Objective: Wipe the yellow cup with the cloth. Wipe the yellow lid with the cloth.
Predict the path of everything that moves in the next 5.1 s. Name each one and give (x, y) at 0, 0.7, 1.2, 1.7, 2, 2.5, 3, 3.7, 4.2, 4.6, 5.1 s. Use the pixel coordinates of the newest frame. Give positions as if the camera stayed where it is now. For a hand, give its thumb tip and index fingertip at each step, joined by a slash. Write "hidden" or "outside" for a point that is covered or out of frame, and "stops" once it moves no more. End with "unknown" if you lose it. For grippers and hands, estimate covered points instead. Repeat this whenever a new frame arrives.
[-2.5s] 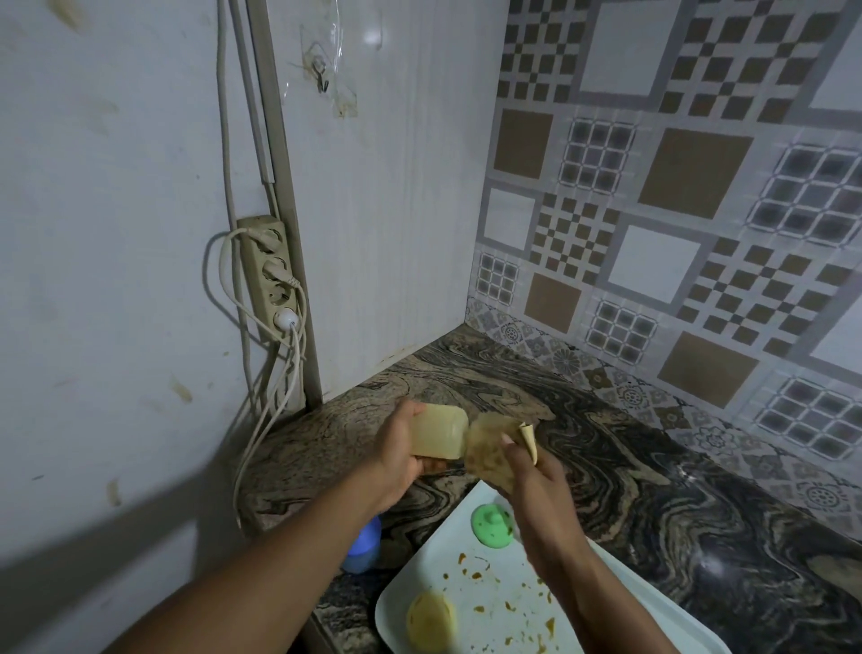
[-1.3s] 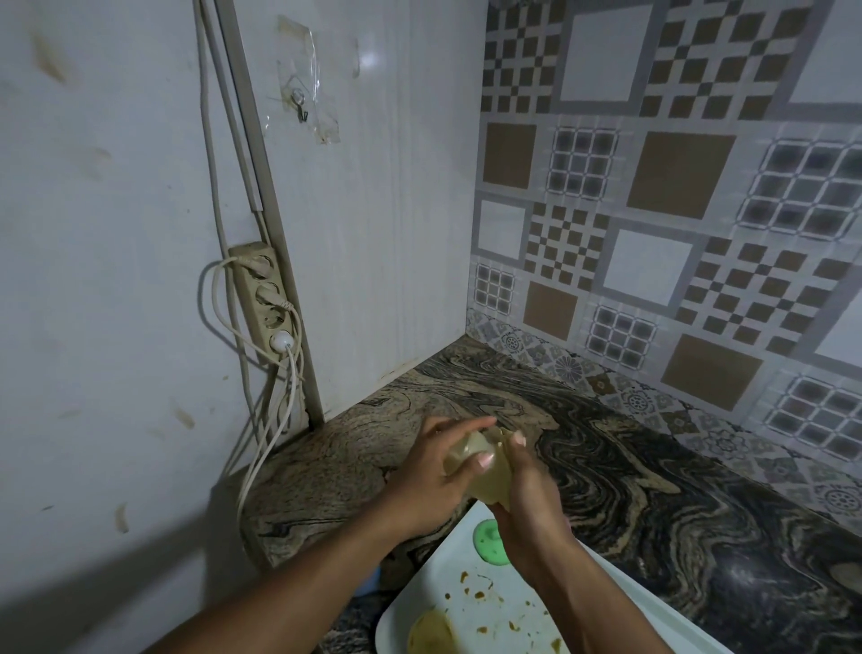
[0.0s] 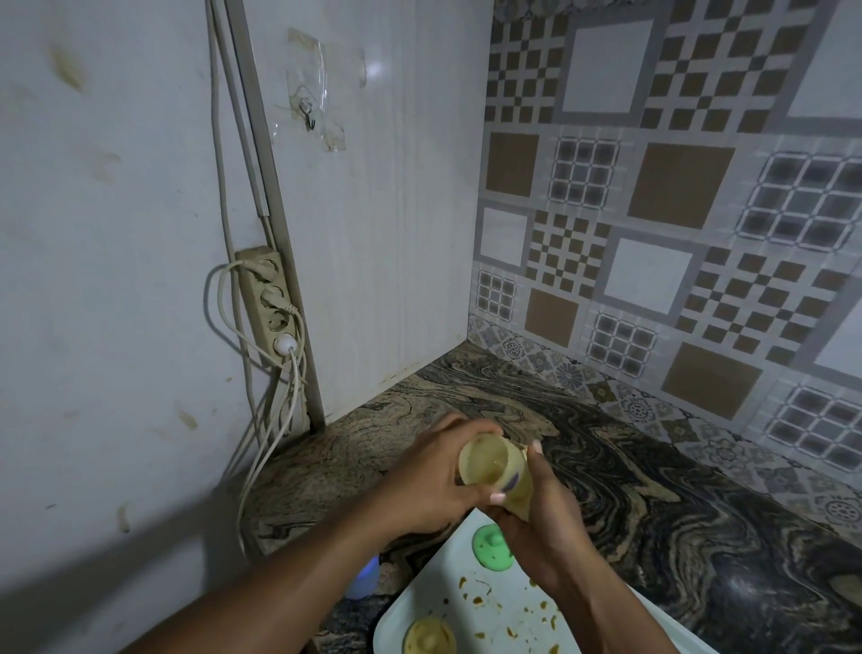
translucent yellow cup: (490, 464) (471, 461) (427, 451) (424, 511) (419, 529) (409, 537) stops
folded tan cloth: (520, 491) (551, 486) (558, 499) (555, 535) (553, 544) (540, 567) (516, 602) (501, 551) (520, 588) (524, 591) (523, 569)
yellow lid: (430, 638) (430, 638) (430, 638) (430, 638) (430, 638) outside (447, 635) (485, 543) (498, 604) (502, 614) (503, 587)
left hand: (506, 491)/(504, 430) (468, 479)/(463, 431) (417, 430)/(435, 465) (422, 535)/(429, 482) (415, 550)/(422, 480) (437, 642)/(425, 606) (443, 615)/(435, 599) (472, 538)/(467, 542) (461, 500)/(460, 542) (500, 520)/(483, 570) (468, 482)/(479, 524)
right hand: (530, 443)/(491, 458) (559, 464)/(535, 470) (584, 455)/(534, 479) (555, 506)/(533, 511) (552, 513)/(530, 519) (563, 539)/(525, 539) (521, 575)/(505, 584) (486, 546)/(484, 549) (502, 575)/(486, 566) (502, 579)/(491, 564) (512, 561)/(503, 550)

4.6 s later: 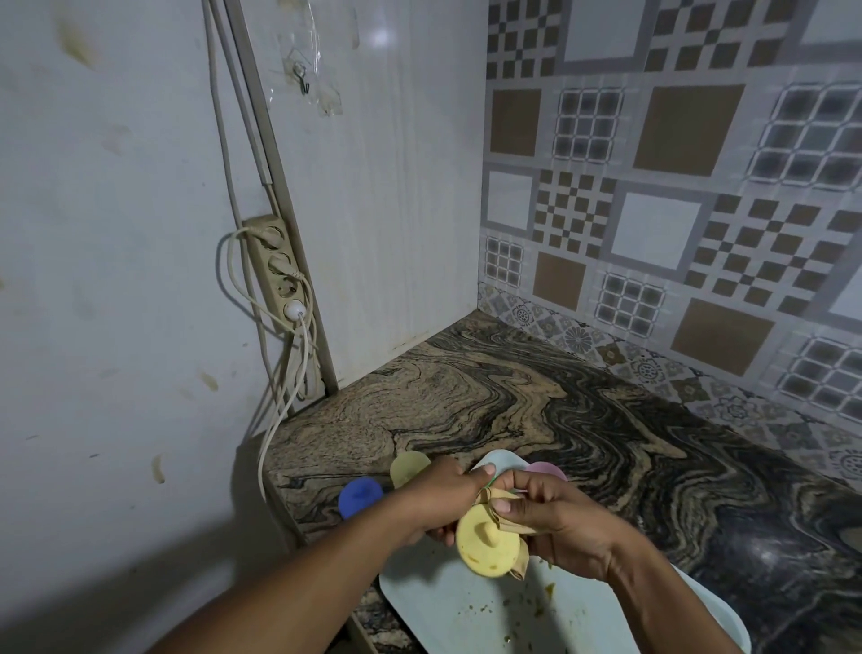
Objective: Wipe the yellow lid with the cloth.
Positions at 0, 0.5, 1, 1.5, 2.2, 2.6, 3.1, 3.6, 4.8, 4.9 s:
folded tan cloth: (512, 523) (512, 505) (513, 491) (505, 499) (502, 484) (501, 474) (502, 479) (502, 484) (537, 457) (540, 452)
yellow lid: (488, 539) (488, 516) (488, 489) (484, 478) (473, 476) (475, 456) (475, 470) (478, 467) (509, 448) (515, 447)
left hand: (493, 464)/(478, 509) (463, 429)/(473, 466) (439, 407)/(460, 451) (429, 405)/(451, 431) (441, 404)/(468, 447) (429, 395)/(467, 433) (417, 400)/(452, 430) (418, 395)/(450, 420) (485, 410)/(474, 424) (513, 447)/(499, 442)
right hand: (490, 511)/(482, 501) (501, 497)/(495, 489) (502, 477)/(501, 472) (493, 480)/(487, 473) (492, 463)/(496, 462) (494, 461)/(504, 461) (493, 465)/(494, 461) (496, 469)/(499, 467) (529, 440)/(536, 439) (535, 436)/(539, 435)

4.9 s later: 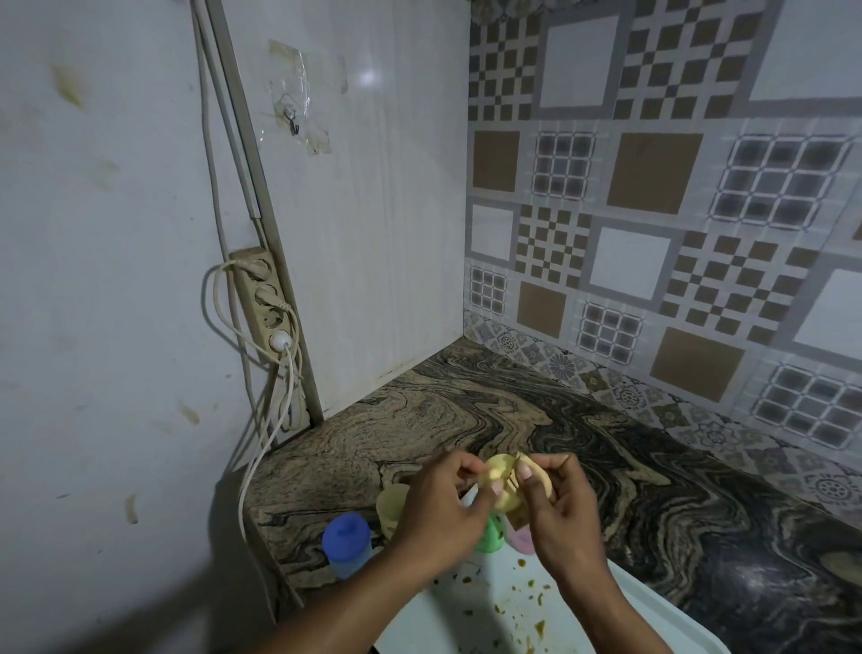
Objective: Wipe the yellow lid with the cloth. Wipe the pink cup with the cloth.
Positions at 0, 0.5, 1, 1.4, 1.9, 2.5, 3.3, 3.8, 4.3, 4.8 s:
folded tan cloth: (527, 484) (541, 480) (503, 505) (497, 490) (489, 470) (480, 509) (487, 510) (604, 510) (592, 509) (580, 560)
yellow lid: (501, 480) (490, 475) (481, 496) (438, 484) (419, 455) (399, 495) stops
translucent pink cup: (520, 537) (520, 537) (520, 537) (520, 537) (520, 537) (520, 537) (520, 537) (520, 537) (559, 515) (584, 533)
left hand: (500, 480)/(485, 475) (481, 478)/(482, 466) (476, 493)/(477, 481) (431, 485)/(434, 473) (418, 453)/(417, 445) (404, 485)/(403, 477) (407, 499)/(401, 489) (505, 517)/(507, 497) (547, 517)/(550, 531) (570, 502)/(576, 503)
right hand: (521, 468)/(525, 467) (565, 466)/(543, 460) (506, 472)/(493, 484) (512, 468)/(486, 467) (497, 448)/(487, 452) (488, 486)/(477, 490) (490, 471)/(469, 484) (622, 486)/(592, 487) (580, 503)/(574, 489) (596, 502)/(540, 519)

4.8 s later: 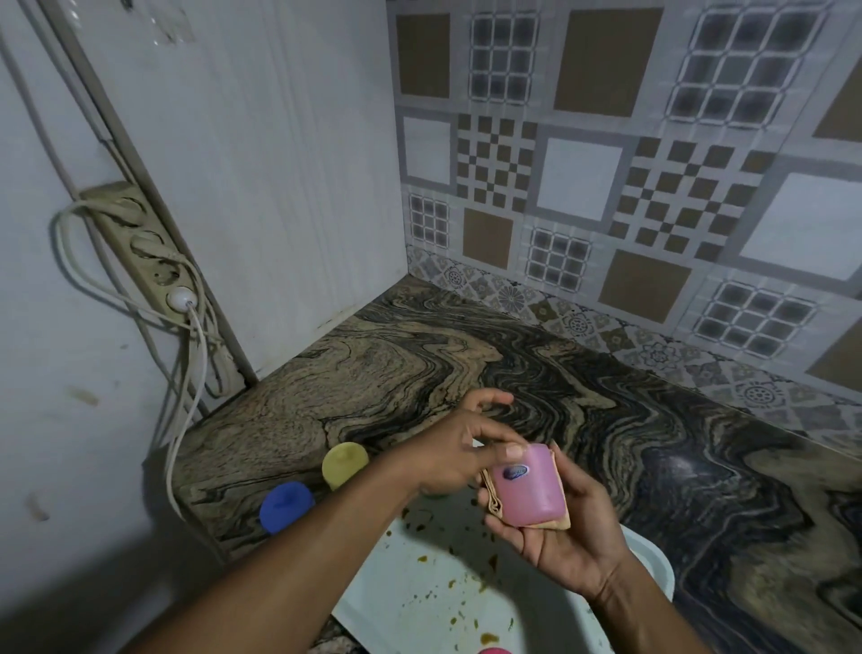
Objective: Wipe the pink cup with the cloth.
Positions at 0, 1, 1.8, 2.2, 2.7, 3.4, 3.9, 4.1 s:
folded tan cloth: (528, 504) hidden hidden (557, 420) (573, 423) (547, 409) (528, 416) hidden
translucent pink cup: (529, 485) (552, 474) (545, 462) (539, 461) (541, 447) (524, 442) (502, 449) (488, 461)
left hand: (517, 448)/(524, 447) (538, 445)/(543, 446) (548, 453)/(526, 444) (519, 390)/(527, 410) (547, 424)/(542, 418) (545, 464)/(519, 395) (506, 466)/(488, 402) (489, 463)/(502, 429)
right hand: (543, 445)/(487, 468) (560, 413)/(504, 445) (560, 405)/(529, 422) (570, 421)/(543, 398) (594, 413)/(558, 400) (568, 396)/(532, 422) (541, 397)/(510, 420) (511, 412)/(477, 432)

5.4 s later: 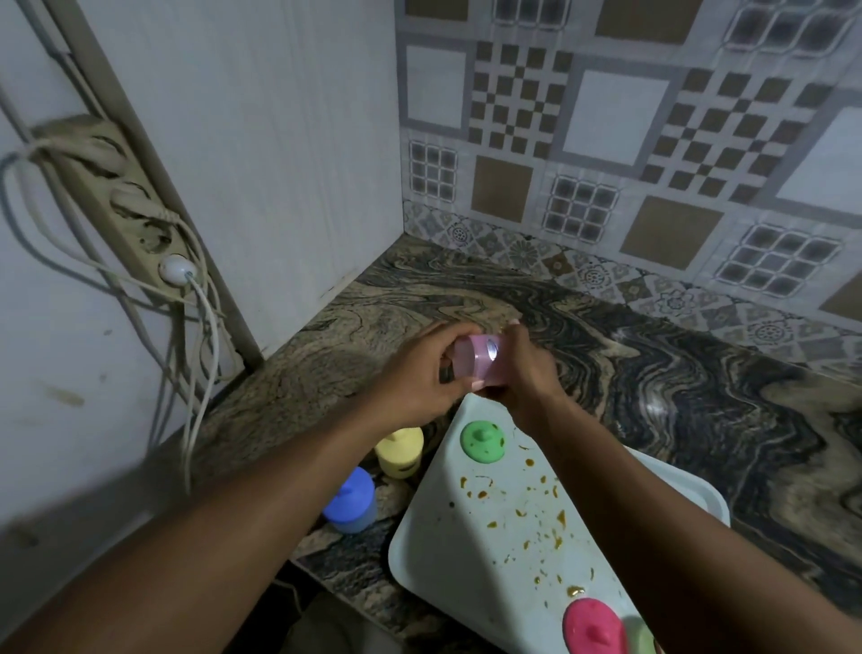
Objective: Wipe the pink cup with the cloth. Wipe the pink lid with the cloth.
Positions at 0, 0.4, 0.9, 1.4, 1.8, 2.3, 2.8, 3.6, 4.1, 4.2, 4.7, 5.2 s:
folded tan cloth: hidden (515, 373) (524, 397) (591, 409) (647, 464) (634, 489) (622, 486) (616, 468) (630, 463) (633, 461) (684, 559) (713, 561)
translucent pink cup: (478, 359) (425, 361) (432, 399) (423, 398) stops
bright pink lid: (594, 628) (594, 628) (594, 628) (594, 628) (594, 628) (600, 644) (597, 495) (603, 476) (620, 482) (624, 484) (653, 541) (650, 537)
left hand: (484, 381)/(480, 331) (427, 373)/(426, 326) (437, 412)/(439, 374) (523, 421)/(522, 396) (611, 635)/(616, 588) (605, 630)/(595, 600) (590, 501)/(590, 476) (602, 478)/(576, 459) (621, 481)/(599, 487) (638, 479)/(612, 488) (631, 460)/(624, 511) (613, 437)/(603, 484)
right hand: (513, 327)/(488, 345) (537, 343)/(500, 360) (561, 354)/(505, 382) (624, 390)/(575, 391) (671, 448)/(622, 453) (661, 468)/(616, 477) (622, 454)/(590, 468) (614, 441)/(587, 461) (638, 457)/(599, 464) (638, 452)/(597, 465) (654, 500)/(609, 513) (661, 499)/(630, 528)

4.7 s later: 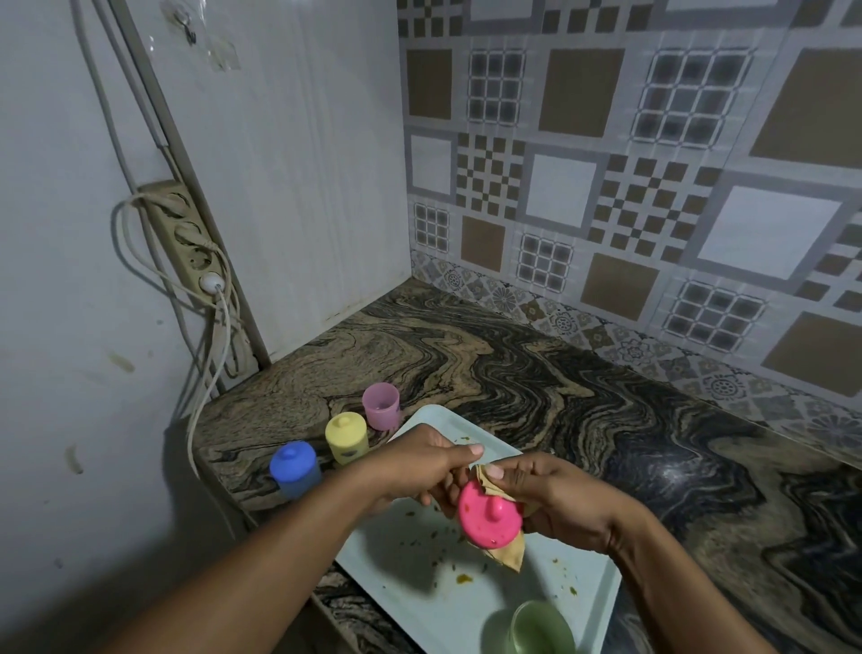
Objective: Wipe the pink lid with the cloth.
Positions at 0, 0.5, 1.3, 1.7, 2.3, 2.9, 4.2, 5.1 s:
folded tan cloth: (506, 529) (513, 522) (497, 477) (504, 470) (491, 447) (488, 446) (464, 432) (458, 436)
bright pink lid: (489, 514) (487, 510) (478, 469) (482, 461) (471, 436) (465, 439) (447, 436) (443, 442)
left hand: (484, 447)/(469, 486) (483, 433)/(468, 469) (452, 383)/(457, 428) (465, 375)/(474, 417) (420, 367)/(450, 410) (429, 379)/(449, 414) (397, 400)/(425, 420) (394, 407)/(428, 425)
right hand: (484, 474)/(463, 490) (474, 464)/(464, 494) (490, 444)/(466, 465) (493, 429)/(470, 448) (482, 422)/(454, 427) (476, 425)/(455, 432) (461, 432)/(436, 436) (457, 436)/(436, 448)

